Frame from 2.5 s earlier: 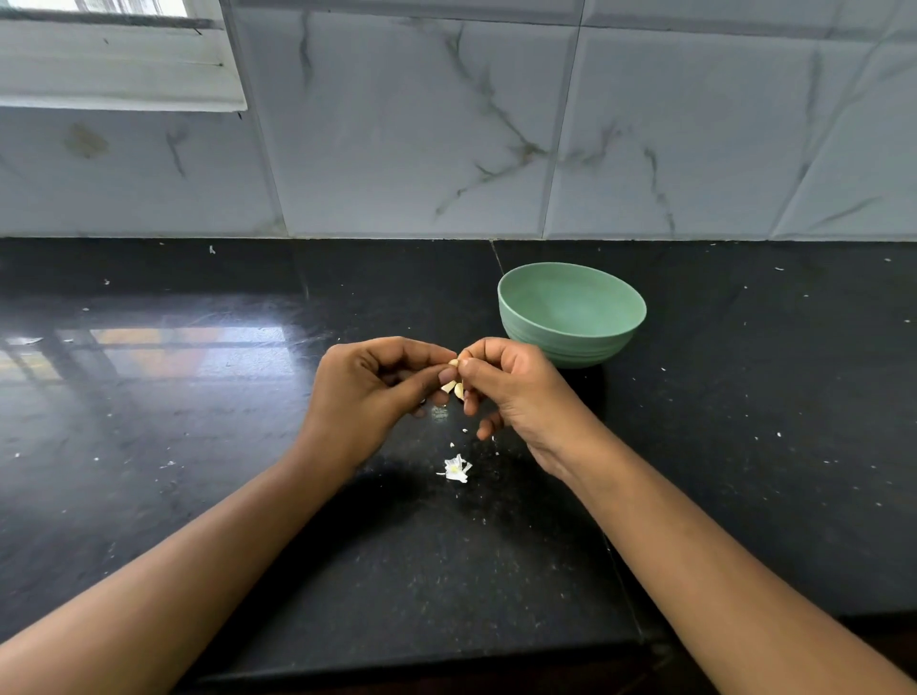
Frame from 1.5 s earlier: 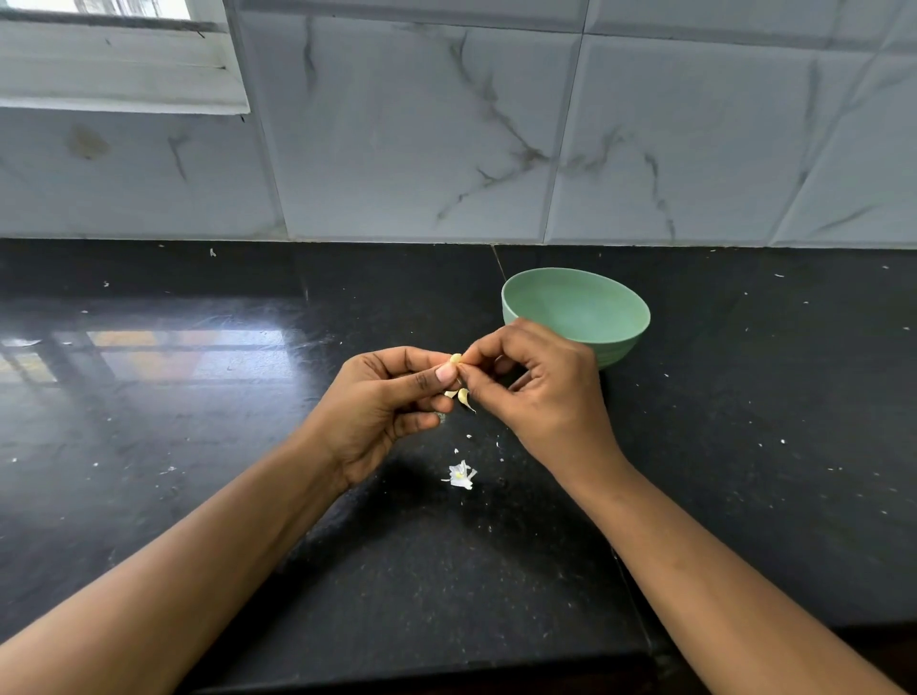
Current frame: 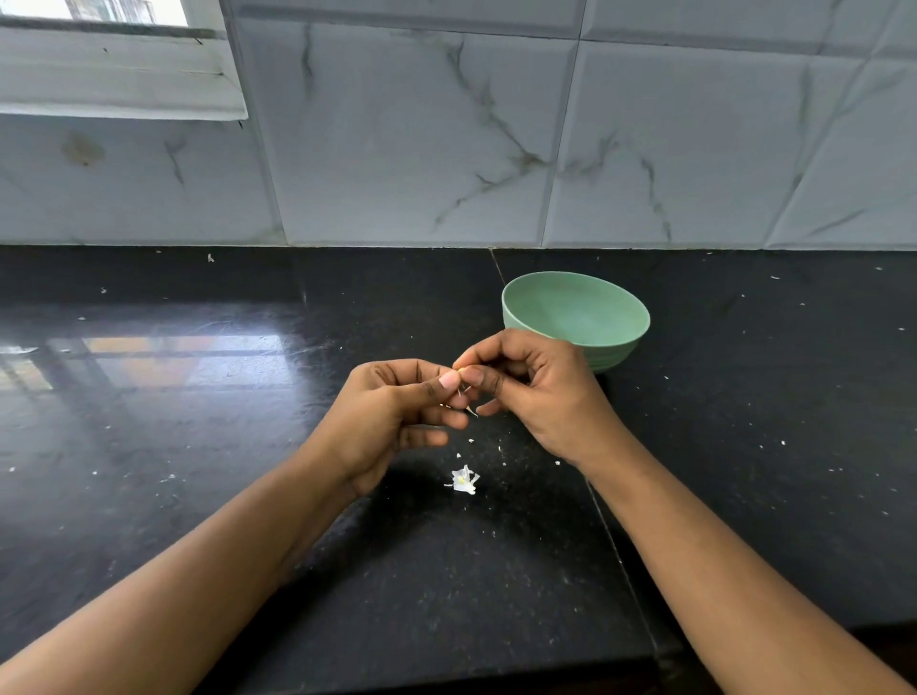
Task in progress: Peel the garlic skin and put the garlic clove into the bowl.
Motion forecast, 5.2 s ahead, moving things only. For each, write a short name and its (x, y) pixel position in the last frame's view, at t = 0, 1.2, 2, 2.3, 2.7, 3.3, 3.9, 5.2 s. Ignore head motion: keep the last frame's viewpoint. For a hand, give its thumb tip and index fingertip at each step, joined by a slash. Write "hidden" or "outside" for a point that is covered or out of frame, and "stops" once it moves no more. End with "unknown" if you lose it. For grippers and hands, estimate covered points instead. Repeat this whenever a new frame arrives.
left hand: (460, 380)/(464, 390) (469, 384)/(475, 391) (459, 378)/(468, 386) (461, 377)/(464, 380) (464, 380)/(469, 378) (462, 387)/(475, 381) (473, 381)/(472, 364) (468, 387)/(459, 377)
right hand: (460, 371)/(457, 365) (464, 369)/(474, 375) (464, 369)/(458, 364) (464, 366)/(464, 368) (461, 368)/(464, 373) (461, 379)/(479, 382) (459, 376)/(469, 378) (468, 368)/(465, 372)

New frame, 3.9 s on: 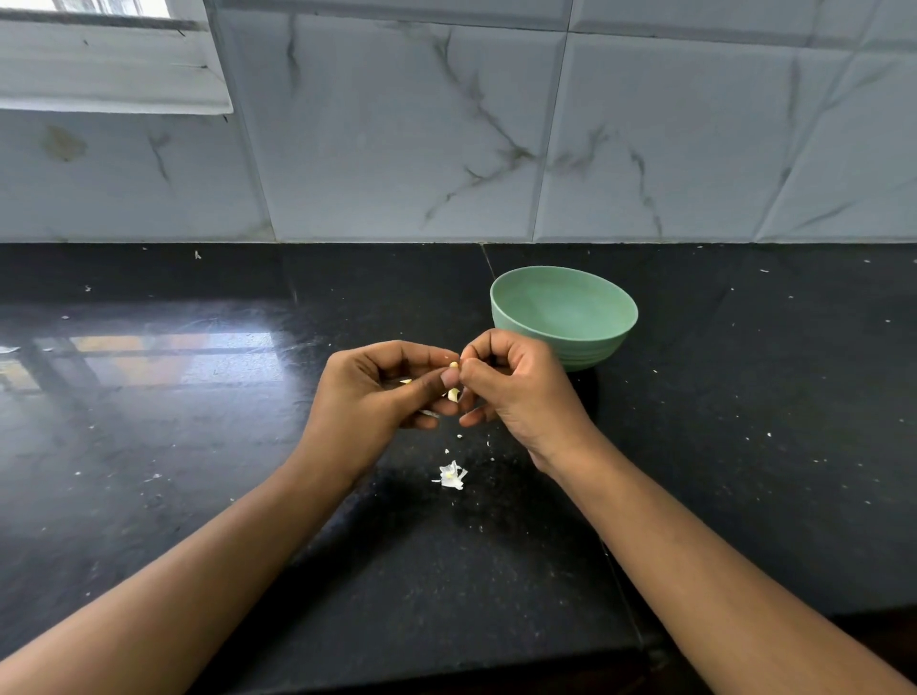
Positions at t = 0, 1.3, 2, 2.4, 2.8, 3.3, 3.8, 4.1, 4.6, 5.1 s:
left hand: (459, 376)/(457, 359) (453, 382)/(445, 372) (444, 373)/(453, 357) (442, 374)/(454, 363) (441, 375)/(452, 365) (452, 387)/(441, 354) (448, 377)/(442, 356) (449, 373)/(452, 368) (450, 371)/(460, 381) (455, 368)/(456, 371)
right hand: (445, 371)/(456, 373) (455, 363)/(451, 368) (459, 371)/(463, 376) (462, 352)/(458, 365) (457, 370)/(470, 361) (448, 367)/(449, 373) (450, 372)/(447, 364) (448, 365)/(454, 356) (459, 371)/(469, 352) (469, 357)/(468, 357)

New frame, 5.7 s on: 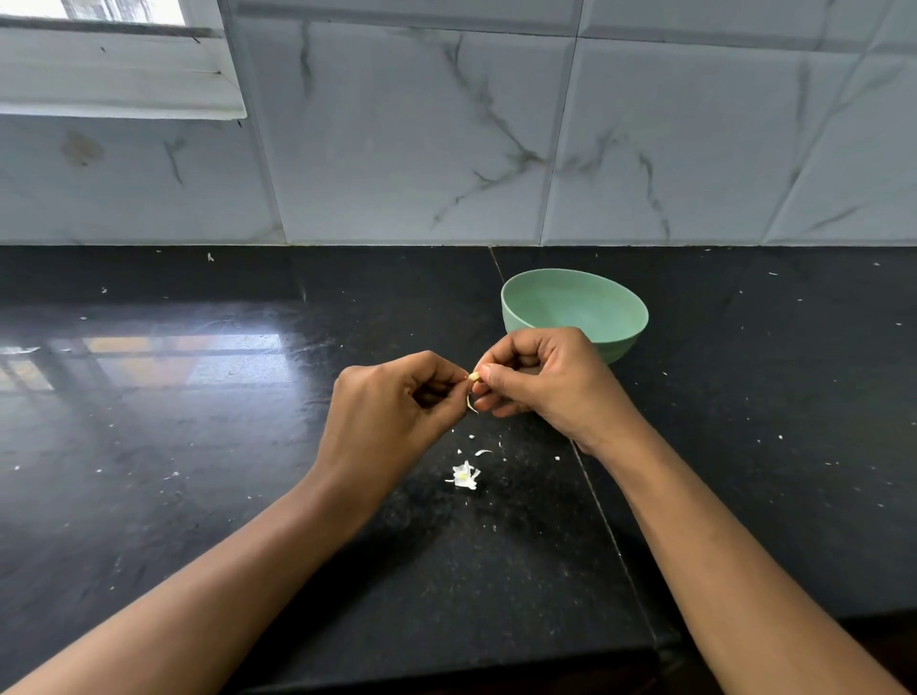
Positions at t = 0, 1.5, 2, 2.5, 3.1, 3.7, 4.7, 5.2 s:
small garlic clove: (474, 377) (472, 372) (479, 374) (457, 357) (463, 361) (466, 366) stops
left hand: (475, 388)/(469, 379) (469, 381)/(466, 376) (472, 381)/(472, 379) (452, 362)/(459, 374) (460, 367)/(467, 373) (466, 370)/(462, 375) (454, 361)/(456, 380) (451, 362)/(459, 383)
right hand: (478, 372)/(475, 379) (474, 371)/(473, 376) (478, 370)/(480, 380) (471, 381)/(481, 370) (459, 364)/(463, 357) (467, 355)/(466, 355) (457, 371)/(459, 358) (461, 374)/(465, 363)

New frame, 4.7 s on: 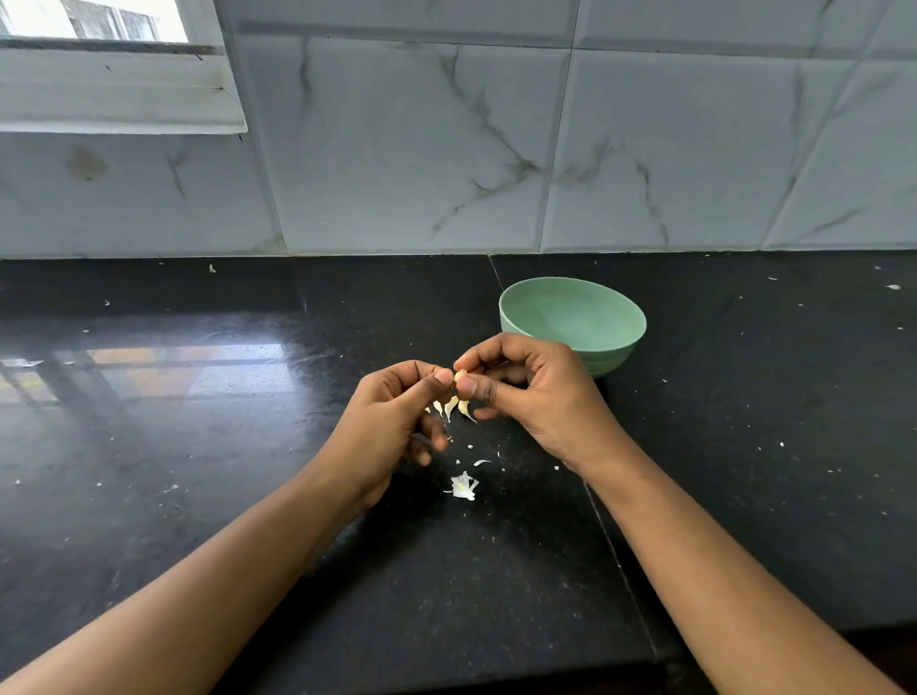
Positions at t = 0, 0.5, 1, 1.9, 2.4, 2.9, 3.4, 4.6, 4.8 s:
left hand: (451, 372)/(454, 390) (449, 373)/(457, 393) (446, 366)/(450, 388) (467, 437)/(453, 442) (465, 388)/(464, 382) (445, 383)/(452, 388) (451, 380)/(462, 388) (459, 381)/(461, 394) (461, 383)/(460, 394)
right hand: (454, 381)/(456, 369) (458, 385)/(461, 373) (453, 381)/(459, 366) (472, 377)/(471, 363) (462, 390)/(472, 369) (452, 391)/(449, 379) (458, 389)/(462, 362) (455, 404)/(467, 382) (457, 403)/(470, 387)

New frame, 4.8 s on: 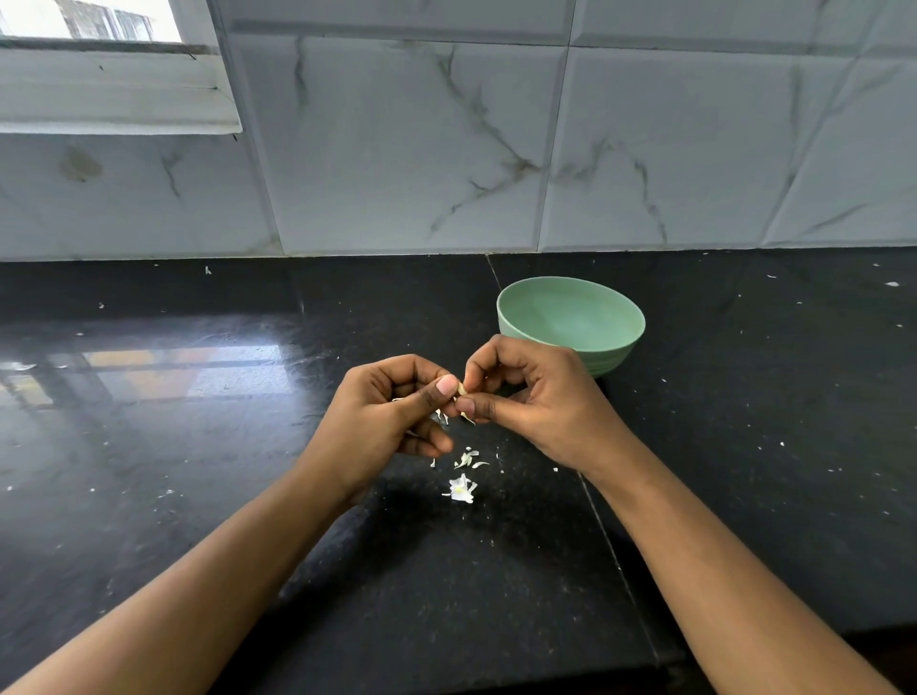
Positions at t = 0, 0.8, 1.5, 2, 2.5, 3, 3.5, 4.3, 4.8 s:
left hand: (458, 386)/(458, 396) (452, 378)/(463, 384) (453, 383)/(459, 381) (446, 381)/(452, 381) (460, 384)/(454, 375) (451, 392)/(443, 394) (433, 389)/(435, 395) (448, 383)/(456, 378) (450, 379)/(446, 386)
right hand: (454, 405)/(467, 389) (462, 387)/(457, 369) (451, 388)/(457, 380) (451, 387)/(455, 374) (457, 383)/(460, 371) (450, 393)/(452, 379) (443, 399)/(446, 376) (454, 384)/(453, 369) (457, 381)/(455, 366)

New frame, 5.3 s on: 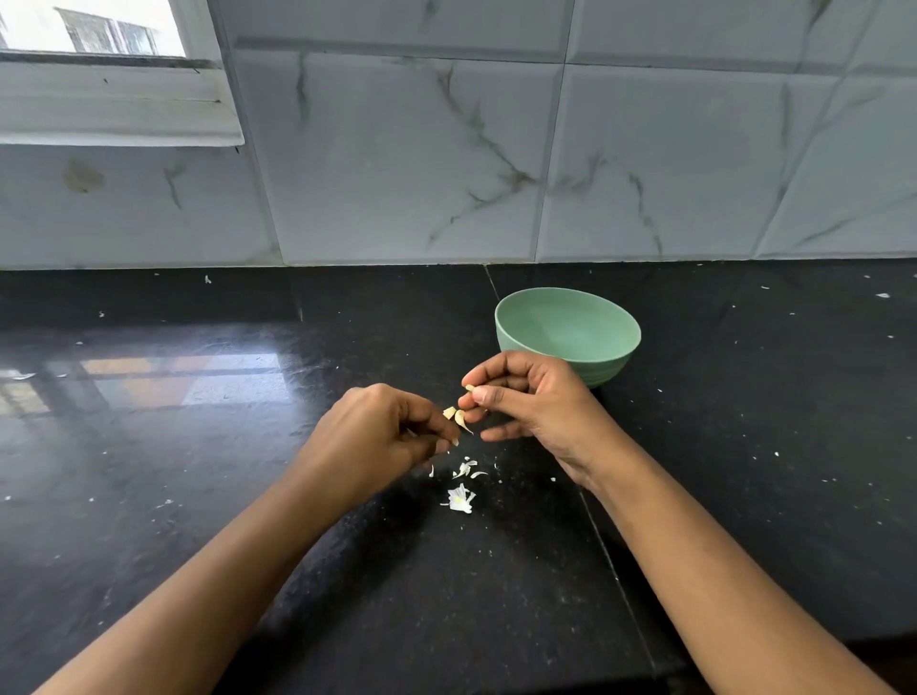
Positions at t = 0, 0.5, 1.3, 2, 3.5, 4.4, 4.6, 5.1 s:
small garlic clove: (470, 388) (468, 390) (461, 402) (452, 396) (441, 386) (488, 366) (540, 319) (577, 361)
green bowl: (567, 337) (567, 337) (567, 337) (567, 337) (567, 337) (567, 337) (560, 336) (581, 353)
left hand: (450, 439)/(464, 436) (461, 416)/(463, 407) (472, 419)/(473, 385) (448, 390)/(448, 418) (432, 386)/(445, 386) (438, 351)/(437, 347) (515, 305)/(484, 292) (510, 361)/(526, 294)
right hand: (469, 390)/(463, 385) (470, 391)/(463, 387) (460, 405)/(459, 401) (442, 408)/(441, 390) (476, 381)/(458, 375) (484, 370)/(487, 365) (540, 322)/(539, 314) (584, 356)/(566, 350)

